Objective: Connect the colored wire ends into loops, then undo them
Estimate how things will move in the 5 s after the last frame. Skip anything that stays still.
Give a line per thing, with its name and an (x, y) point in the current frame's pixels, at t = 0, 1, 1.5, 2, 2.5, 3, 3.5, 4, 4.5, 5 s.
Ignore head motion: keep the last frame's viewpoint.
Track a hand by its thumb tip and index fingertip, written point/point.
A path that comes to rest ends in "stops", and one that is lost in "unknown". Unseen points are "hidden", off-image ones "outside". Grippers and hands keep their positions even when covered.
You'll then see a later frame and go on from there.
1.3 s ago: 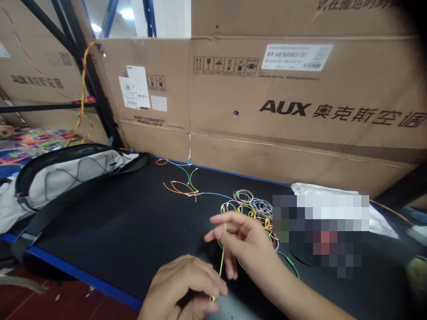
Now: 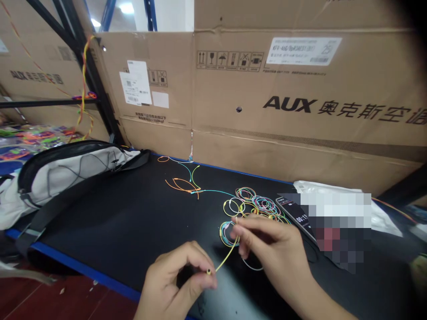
yellow wire loop: (230, 252) (217, 261) (219, 266) (220, 259) (218, 261) (218, 271) (220, 271) (217, 288) (220, 269) (221, 260)
left hand: (214, 269)/(211, 284) (208, 259)/(207, 279) (210, 264)/(207, 283) (212, 259)/(212, 275) (211, 259)/(216, 257) (209, 262)/(181, 279) (211, 266)/(187, 291) (236, 287)/(220, 311) (209, 265)/(180, 285) (207, 257)/(189, 292)
right hand: (236, 229)/(232, 226) (232, 266)/(216, 255) (228, 269)/(216, 270) (222, 257)/(223, 259) (233, 255)/(219, 264) (232, 271)/(221, 273) (234, 264)/(219, 268) (223, 281)/(213, 280) (232, 261)/(222, 273) (231, 258)/(225, 270)

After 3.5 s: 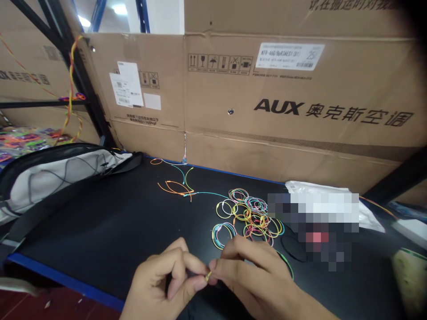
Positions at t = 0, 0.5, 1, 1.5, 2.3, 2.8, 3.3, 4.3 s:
yellow wire loop: (208, 276) (205, 294) (209, 274) (210, 265) hidden hidden hidden hidden
teal wire loop: (210, 194) (210, 194) (210, 194) (210, 194) (210, 194) (210, 194) (222, 196) (236, 198)
left hand: (200, 271)/(174, 299) (222, 292)/(207, 319) (199, 271)/(167, 294) (196, 262)/(176, 300) (222, 234)/(217, 236) (223, 187)/(221, 182) (214, 189)/(212, 193) (231, 195)/(228, 199)
right hand: (223, 269)/(207, 273) (212, 287)/(202, 286) (220, 265)/(211, 278) (220, 263)/(214, 275) (237, 208)/(235, 197) (232, 222)/(226, 212) (236, 216)/(227, 223) (244, 206)/(235, 204)

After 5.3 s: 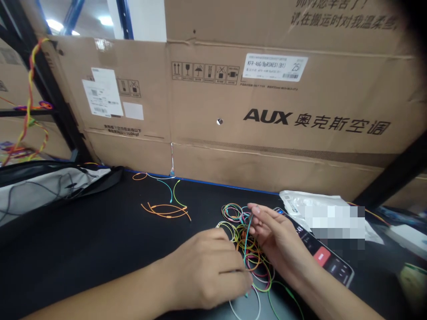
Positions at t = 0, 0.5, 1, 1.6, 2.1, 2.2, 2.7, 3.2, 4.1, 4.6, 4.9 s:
teal wire loop: (246, 240) (244, 253) (248, 270) (252, 290) (253, 296) (252, 299) (258, 317) (260, 314) (252, 284) (251, 304) (250, 303)
left hand: (251, 277)/(249, 284) (266, 306)/(252, 298) (257, 285)/(244, 297) (266, 318)/(245, 317) outside/(240, 317) outside/(238, 319) outside outside (257, 301)/(233, 302) (254, 318)/(234, 315) (255, 315)/(234, 313)
right hand: (252, 206)/(248, 206) (249, 214)/(250, 221) (266, 275)/(271, 272) (255, 309)/(266, 300) outside/(266, 307) outside/(262, 309) outside outside (255, 293)/(265, 295) (250, 315)/(263, 317) (249, 319)/(264, 316)

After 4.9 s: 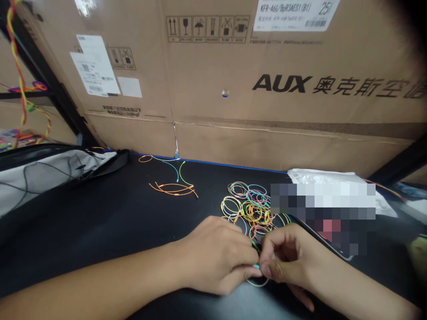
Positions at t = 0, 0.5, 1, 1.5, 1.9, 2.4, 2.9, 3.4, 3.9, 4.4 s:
teal wire loop: (257, 265) (256, 228) (256, 230) (254, 230) (254, 233) (260, 234) hidden hidden hidden hidden
orange wire loop: hidden hidden (172, 184) (172, 184) (172, 184) (179, 188) (187, 191) (172, 181) (200, 204) (256, 250)
second orange wire: hidden hidden (171, 192) (171, 192) (171, 192) (166, 196) (161, 201) (156, 206) (145, 214) (145, 214)
left hand: (261, 274)/(240, 273) (258, 231)/(248, 242) (259, 239)/(255, 236) (254, 233)/(257, 233) (254, 240)/(236, 232) (220, 194)/(217, 187) (197, 199)/(200, 196) (188, 155)/(190, 150) (204, 156)/(202, 157) (283, 308)/(288, 306)
right hand: (255, 277)/(269, 275) (259, 235)/(258, 235) (257, 234)/(259, 237) (256, 234)/(257, 242) (259, 237)/(260, 249) (258, 222)/(265, 232) (265, 217)/(263, 222) (268, 209)/(263, 199) (263, 218)/(255, 207) (261, 249)/(244, 231)

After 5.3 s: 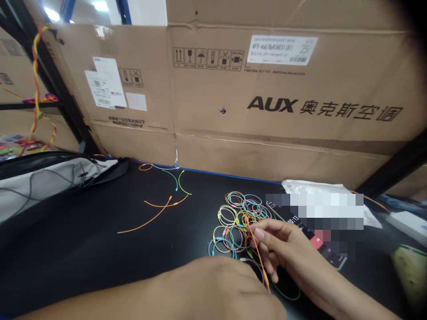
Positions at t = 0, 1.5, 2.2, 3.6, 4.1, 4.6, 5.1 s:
orange wire loop: (259, 255) (264, 247) (271, 238) (253, 239) (249, 247) (251, 247) (253, 264)
left hand: outside (284, 304)/(279, 307) (261, 247)/(258, 248) (263, 251)/(246, 246) (265, 257)/(246, 252) (259, 248)/(246, 246) (262, 254)/(263, 249)
right hand: (251, 229)/(248, 236) (263, 224)/(268, 223) (269, 211)/(267, 218) (269, 242)/(245, 242) (267, 255)/(245, 256) (252, 248)/(254, 253) (253, 239)/(256, 253)

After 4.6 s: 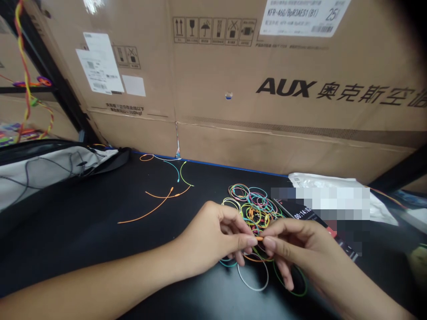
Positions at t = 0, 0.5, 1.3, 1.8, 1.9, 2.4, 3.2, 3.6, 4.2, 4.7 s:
orange wire loop: (261, 247) (266, 268) (262, 244) (260, 250) (260, 249) (259, 249) (256, 253) (255, 247) stops
left hand: (266, 245)/(252, 242) (270, 252)/(272, 247) (267, 246)/(257, 240) (267, 264)/(252, 253) (262, 254)/(244, 247) (262, 262)/(246, 233) (257, 271)/(246, 244) (256, 259)/(251, 233) (256, 258)/(239, 247) (250, 248)/(228, 240)
right hand: (259, 244)/(260, 249) (260, 235)/(263, 250) (267, 235)/(252, 235) (261, 242)/(259, 249) (261, 242)/(259, 251) (260, 242)/(261, 250) (258, 252)/(258, 264) (261, 245)/(262, 259) (257, 248)/(259, 263) (260, 244)/(260, 259)

